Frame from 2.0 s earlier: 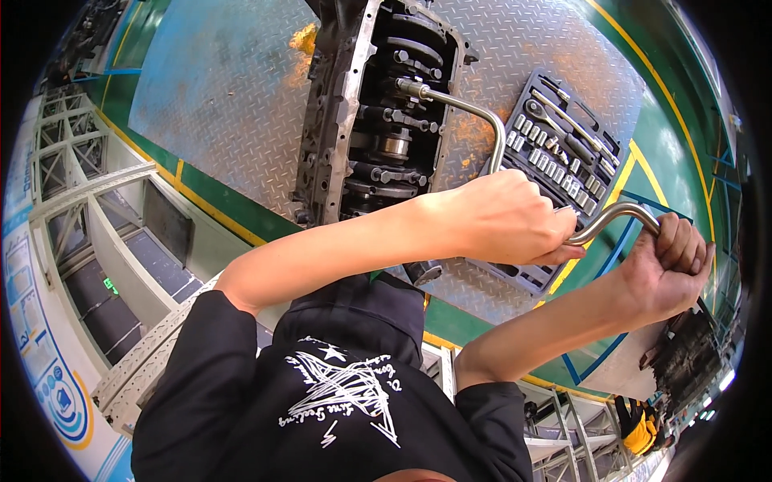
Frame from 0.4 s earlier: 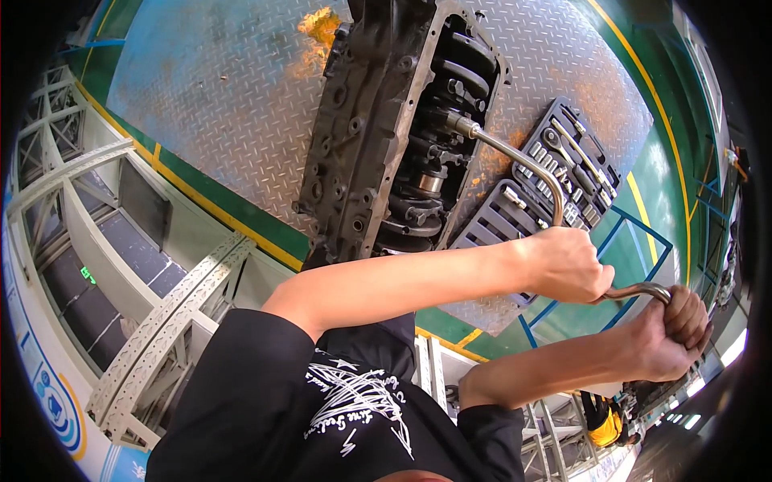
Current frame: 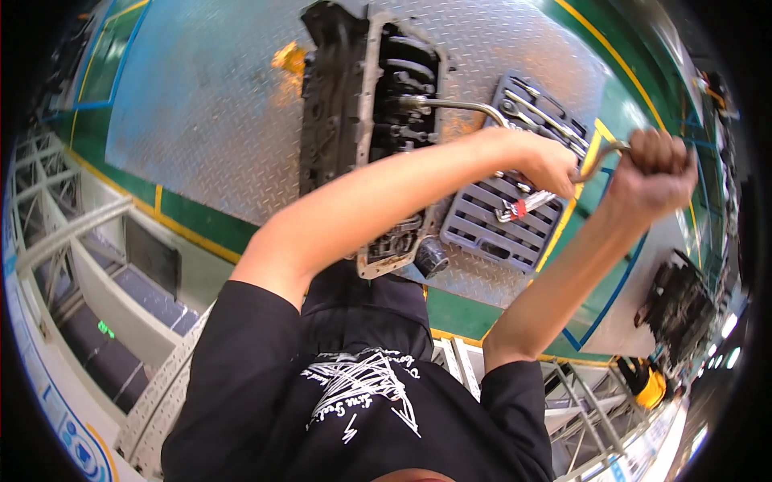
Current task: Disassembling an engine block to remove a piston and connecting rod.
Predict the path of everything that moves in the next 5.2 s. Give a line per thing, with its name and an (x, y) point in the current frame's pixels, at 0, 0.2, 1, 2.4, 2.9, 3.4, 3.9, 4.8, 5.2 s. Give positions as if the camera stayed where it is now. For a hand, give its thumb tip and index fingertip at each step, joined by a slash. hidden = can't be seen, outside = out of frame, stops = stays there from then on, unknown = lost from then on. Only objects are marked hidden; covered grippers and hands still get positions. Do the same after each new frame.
steel speed brace wrench: (531, 157) (539, 167) (549, 95) (513, 147) (534, 167) (557, 82) (525, 79) (508, 185) (502, 167)
left hand: (571, 197)/(550, 192) (571, 187)/(553, 186) (575, 107)/(561, 106) (555, 150)/(535, 148) (559, 165)/(544, 157) (560, 109)/(540, 103) (552, 101)/(534, 98) (535, 176)/(519, 169) (537, 159)/(510, 155)
right hand: (689, 152)/(672, 174) (684, 155)/(667, 176) (689, 198)/(660, 223) (688, 159)/(666, 175) (691, 172)/(666, 188) (680, 178)/(655, 192) (679, 170)/(655, 180) (675, 156)/(648, 163) (674, 162)/(653, 165)

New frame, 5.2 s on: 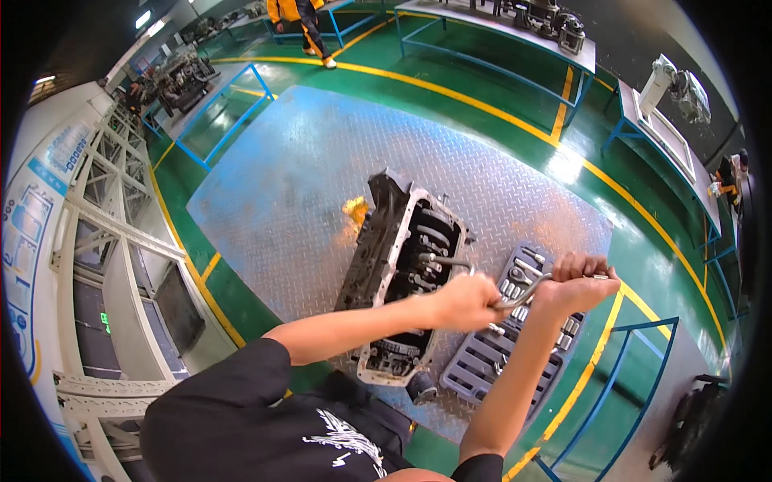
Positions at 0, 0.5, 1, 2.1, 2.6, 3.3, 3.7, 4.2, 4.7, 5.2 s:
steel speed brace wrench: (473, 300) (486, 303) (499, 276) (467, 227) (456, 212) (355, 164) (235, 256) (259, 267) (273, 260) (271, 265)
connecting rod bearing cap: (422, 260) (422, 260) (422, 260) (421, 258) (423, 258) (459, 311) (436, 354) (356, 366) (319, 310) (296, 296)
left hand: (507, 299)/(489, 298) (512, 304)/(502, 299) (524, 286)/(511, 285) (476, 221)/(471, 233) (469, 202)/(465, 213) (350, 91)/(346, 120) (238, 254)/(236, 259) (275, 270)/(271, 267) (284, 269)/(283, 265) (281, 270)/(280, 267)
right hand: (614, 266)/(590, 276) (613, 246)/(592, 263) (606, 247)/(578, 268) (410, 257)/(425, 252) (413, 258)/(424, 255) (475, 302)/(468, 297) (468, 343)/(441, 329) (366, 365)/(357, 338) (304, 307)/(321, 306) (285, 305)/(290, 294)

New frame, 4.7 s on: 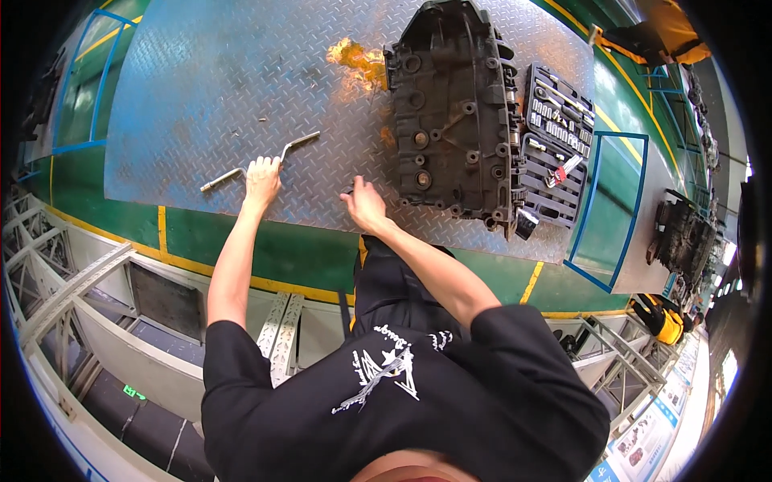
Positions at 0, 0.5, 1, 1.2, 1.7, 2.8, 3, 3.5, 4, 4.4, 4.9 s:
connecting rod bearing cap: (351, 190) (320, 189) stops
dark engine block with crankshaft: (452, 120) (452, 120) (452, 120) (452, 120) (435, 140) (444, 128) (445, 127) (446, 129) (449, 130) (440, 132) (435, 132)
left hand: (279, 168)/(276, 164) (273, 171)/(269, 169) (328, 216)/(327, 210) (343, 192)/(342, 189) (346, 94)/(355, 96) (370, 97)/(388, 101) (373, 96)/(391, 101) (379, 96)/(397, 99) (379, 102)/(393, 103) (372, 109)/(384, 108) (366, 111)/(376, 110)
right hand: (342, 196)/(358, 185) (323, 208)/(321, 191) (556, 227)/(554, 222) (550, 172)/(546, 166) (490, 96)/(494, 101) (483, 101)/(503, 108) (480, 103)/(500, 108) (473, 106)/(484, 114) (506, 100)/(495, 105) (492, 110)/(480, 104) (493, 116)/(475, 104)

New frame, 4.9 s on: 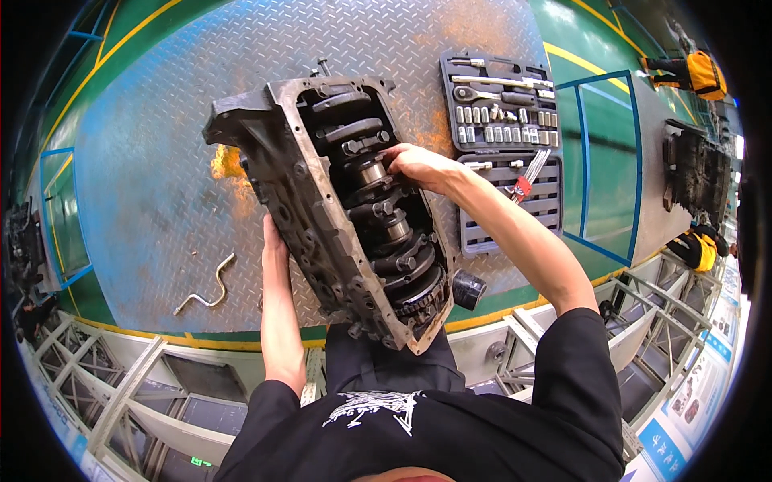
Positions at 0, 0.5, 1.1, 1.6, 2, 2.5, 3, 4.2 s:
dark engine block with crankshaft: (344, 207) (343, 211) (339, 221) (343, 217) (354, 206) (352, 197) stops
left hand: (273, 208)/(286, 198) (261, 212)/(276, 206) (258, 216)/(274, 209) (265, 215)/(281, 208) (272, 206)/(288, 196) (267, 197)/(292, 188) stops
right hand: (390, 175)/(366, 167) (377, 173)/(360, 171) (380, 171)/(373, 171) (385, 172)/(374, 168) (380, 170)/(378, 175) (377, 160)/(369, 159) stops

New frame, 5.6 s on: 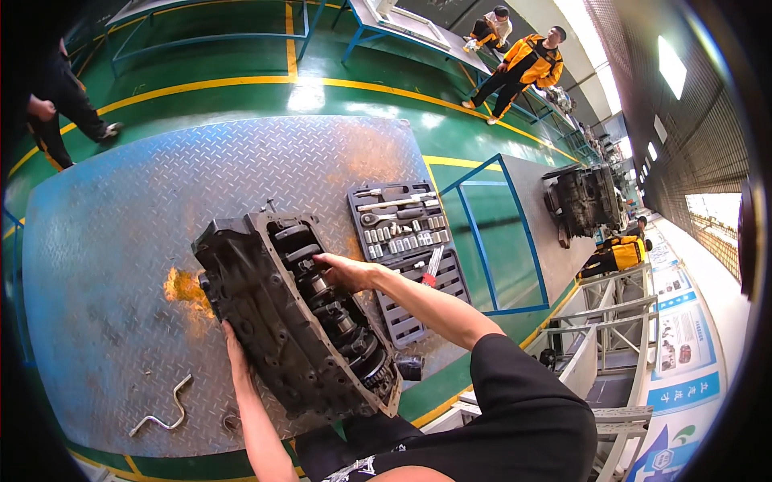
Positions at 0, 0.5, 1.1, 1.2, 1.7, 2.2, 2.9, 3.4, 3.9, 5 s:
dark engine block with crankshaft: (296, 316) (297, 317) (296, 315) (298, 316) (295, 317) (297, 317) (295, 319) (228, 352) (199, 386) (218, 449)
left hand: (223, 322)/(240, 314) (224, 324)/(240, 317) (224, 324)/(241, 316) (224, 323)/(242, 316) (225, 323)/(244, 315) (225, 322)/(241, 315) (217, 323)/(231, 321) (177, 384)/(176, 388) (185, 459)/(180, 464) outside
right hand: (313, 255)/(306, 285) (315, 257)/(308, 267) (314, 258)/(304, 282) (315, 257)/(304, 283) (315, 255)/(307, 277) (317, 256)/(309, 278) (312, 254)/(293, 279) (432, 276)/(428, 273) (421, 269)/(421, 253) (400, 231)/(393, 226)

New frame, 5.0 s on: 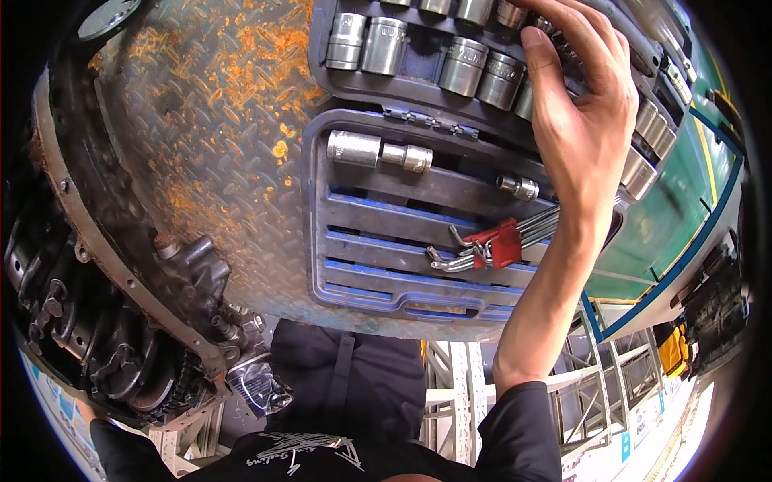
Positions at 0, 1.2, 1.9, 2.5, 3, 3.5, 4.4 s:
dark engine block with crankshaft: (103, 277) (106, 304) (114, 306) (122, 254) (149, 156) (194, 112) (176, 98)
small chrome socket: (517, 187) (517, 187) (514, 186) (635, 208) hidden hidden hidden
left hand: (67, 350)/(75, 341) (73, 319)/(84, 314) (75, 303)/(87, 300) (75, 262)/(89, 258) (82, 164)/(100, 158) (96, 135)/(122, 125) (86, 121)/(123, 101)
right hand: (544, 40)/outside (519, 206)/(543, 197) (508, 207)/(533, 196) (624, 224)/(630, 209) unknown

